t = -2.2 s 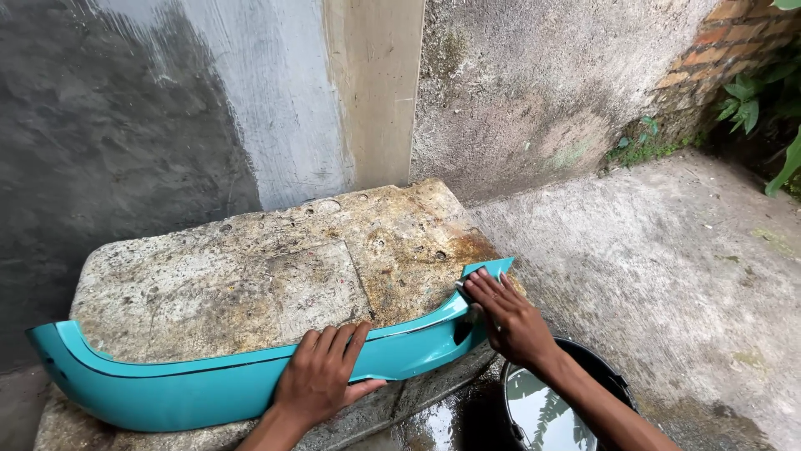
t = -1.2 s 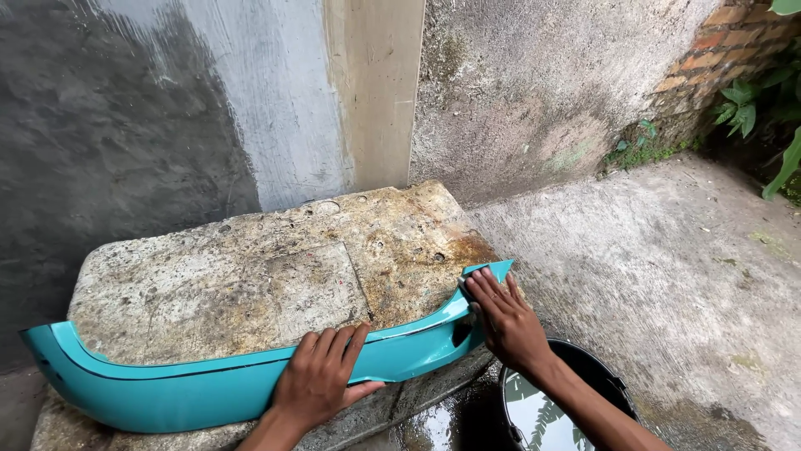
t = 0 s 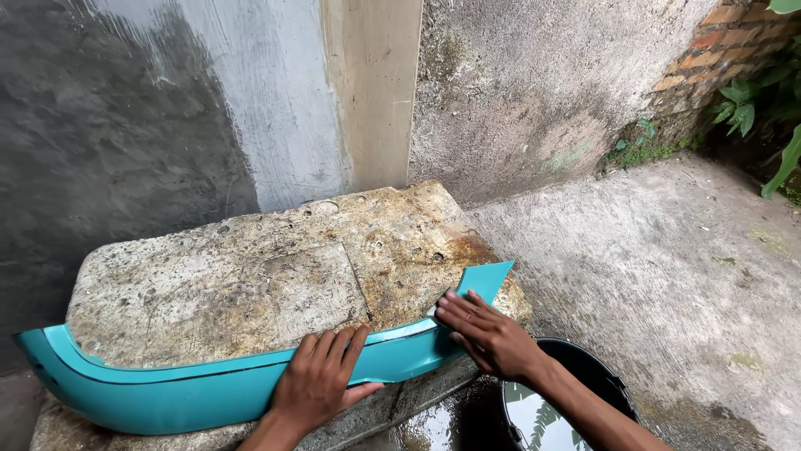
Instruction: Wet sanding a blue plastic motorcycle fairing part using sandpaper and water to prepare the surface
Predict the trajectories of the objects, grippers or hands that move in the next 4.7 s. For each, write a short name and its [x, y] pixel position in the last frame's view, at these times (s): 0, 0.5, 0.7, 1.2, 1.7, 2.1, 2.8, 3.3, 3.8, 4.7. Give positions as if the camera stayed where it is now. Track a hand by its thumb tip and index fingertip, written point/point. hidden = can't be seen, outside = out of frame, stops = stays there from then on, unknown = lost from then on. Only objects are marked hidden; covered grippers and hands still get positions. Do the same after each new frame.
small folded piece of sandpaper: [439, 311] [443, 308] [473, 272] [477, 270] [477, 271] [465, 282] [472, 276] [468, 279] [465, 281] [474, 275]
right hand: [454, 339]/[438, 310] [457, 334]/[441, 306] [477, 298]/[473, 267] [481, 294]/[477, 265] [481, 296]/[477, 266] [469, 310]/[459, 280] [475, 305]/[472, 271] [473, 310]/[465, 277] [468, 310]/[462, 277] [478, 300]/[476, 271]

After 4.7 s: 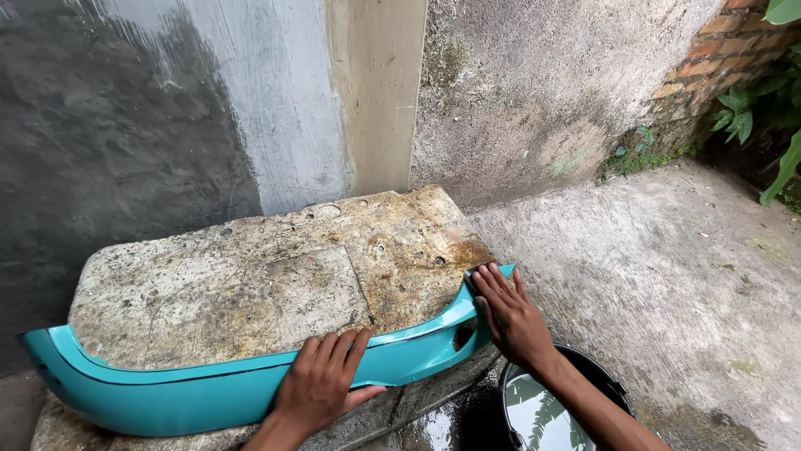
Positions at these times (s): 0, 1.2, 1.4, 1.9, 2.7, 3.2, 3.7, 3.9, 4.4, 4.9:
small folded piece of sandpaper: [474, 278] [442, 317] [471, 278] [475, 274] [450, 301] [448, 302] [445, 305] [476, 273] stops
right hand: [479, 304]/[477, 274] [455, 346]/[439, 318] [475, 307]/[471, 275] [479, 301]/[475, 267] [460, 331]/[447, 300] [464, 329]/[446, 301] [460, 332]/[443, 305] [480, 296]/[477, 267] stops

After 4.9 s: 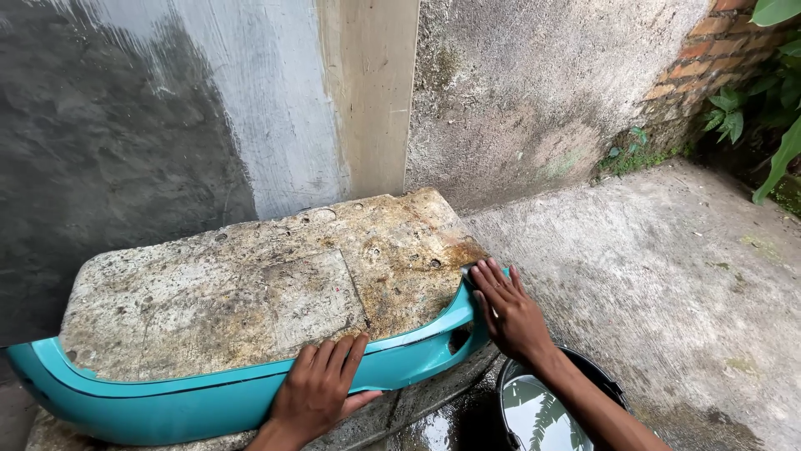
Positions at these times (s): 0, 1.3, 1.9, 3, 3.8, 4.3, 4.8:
small folded piece of sandpaper: [473, 274] [451, 305] [461, 297] [460, 291] [449, 302] stops
right hand: [477, 297]/[472, 269] [458, 336]/[447, 307] [466, 327]/[458, 294] [466, 322]/[459, 287] [453, 324]/[447, 293] [450, 331]/[443, 301] [454, 331]/[448, 299]

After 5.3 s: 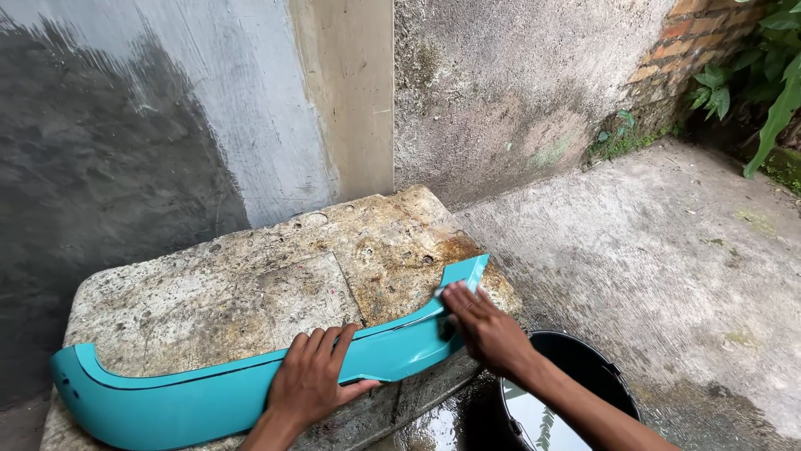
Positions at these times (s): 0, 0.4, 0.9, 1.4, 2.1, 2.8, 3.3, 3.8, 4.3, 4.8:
small folded piece of sandpaper: [446, 296] [428, 314] [429, 314] [431, 315] [456, 297] [429, 317] [435, 307] [439, 301] [447, 302] [454, 295]
right hand: [452, 321]/[445, 290] [445, 343]/[426, 311] [434, 348]/[426, 313] [437, 349]/[429, 314] [458, 327]/[455, 294] [436, 355]/[423, 318] [464, 340]/[432, 297] [437, 326]/[438, 293] [447, 330]/[447, 295] [454, 321]/[451, 288]

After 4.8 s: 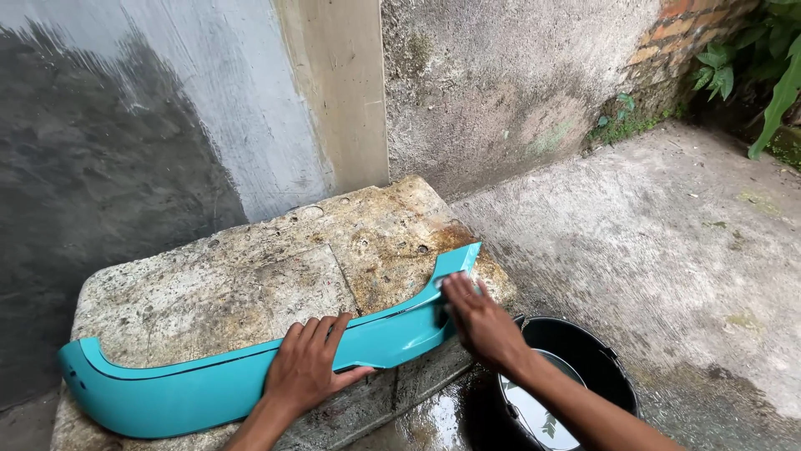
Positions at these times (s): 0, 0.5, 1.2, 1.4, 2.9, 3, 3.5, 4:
small folded piece of sandpaper: [447, 284] [443, 288] [421, 304] [454, 283] [454, 284] [436, 298] stops
right hand: [447, 309]/[444, 277] [452, 315]/[443, 279] [431, 331]/[421, 299] [456, 307]/[453, 277] [453, 310]/[454, 279] [435, 325]/[433, 291] stops

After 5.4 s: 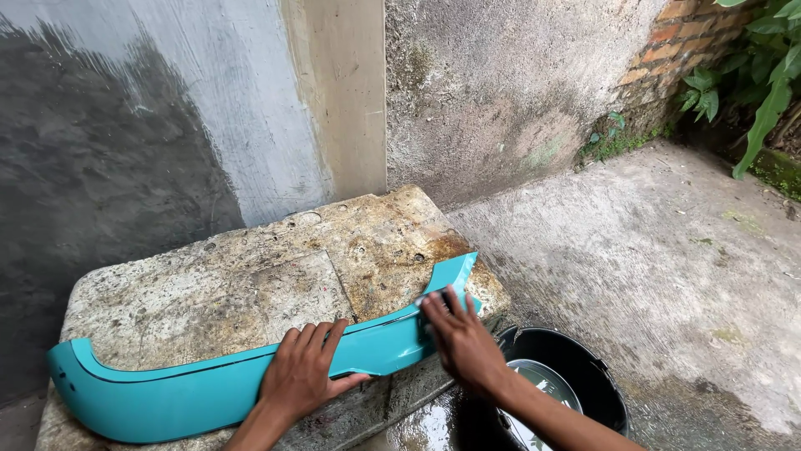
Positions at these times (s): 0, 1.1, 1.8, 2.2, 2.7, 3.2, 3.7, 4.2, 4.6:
small folded piece of sandpaper: [432, 302] [418, 315] [443, 292] [425, 303] [425, 303] [422, 305] [419, 312] [421, 309] [434, 302]
right hand: [428, 329]/[423, 296] [412, 344]/[406, 314] [440, 315]/[431, 285] [426, 331]/[418, 298] [423, 332]/[416, 299] [421, 339]/[415, 304] [420, 341]/[410, 309] [420, 340]/[413, 309] [427, 327]/[422, 294]

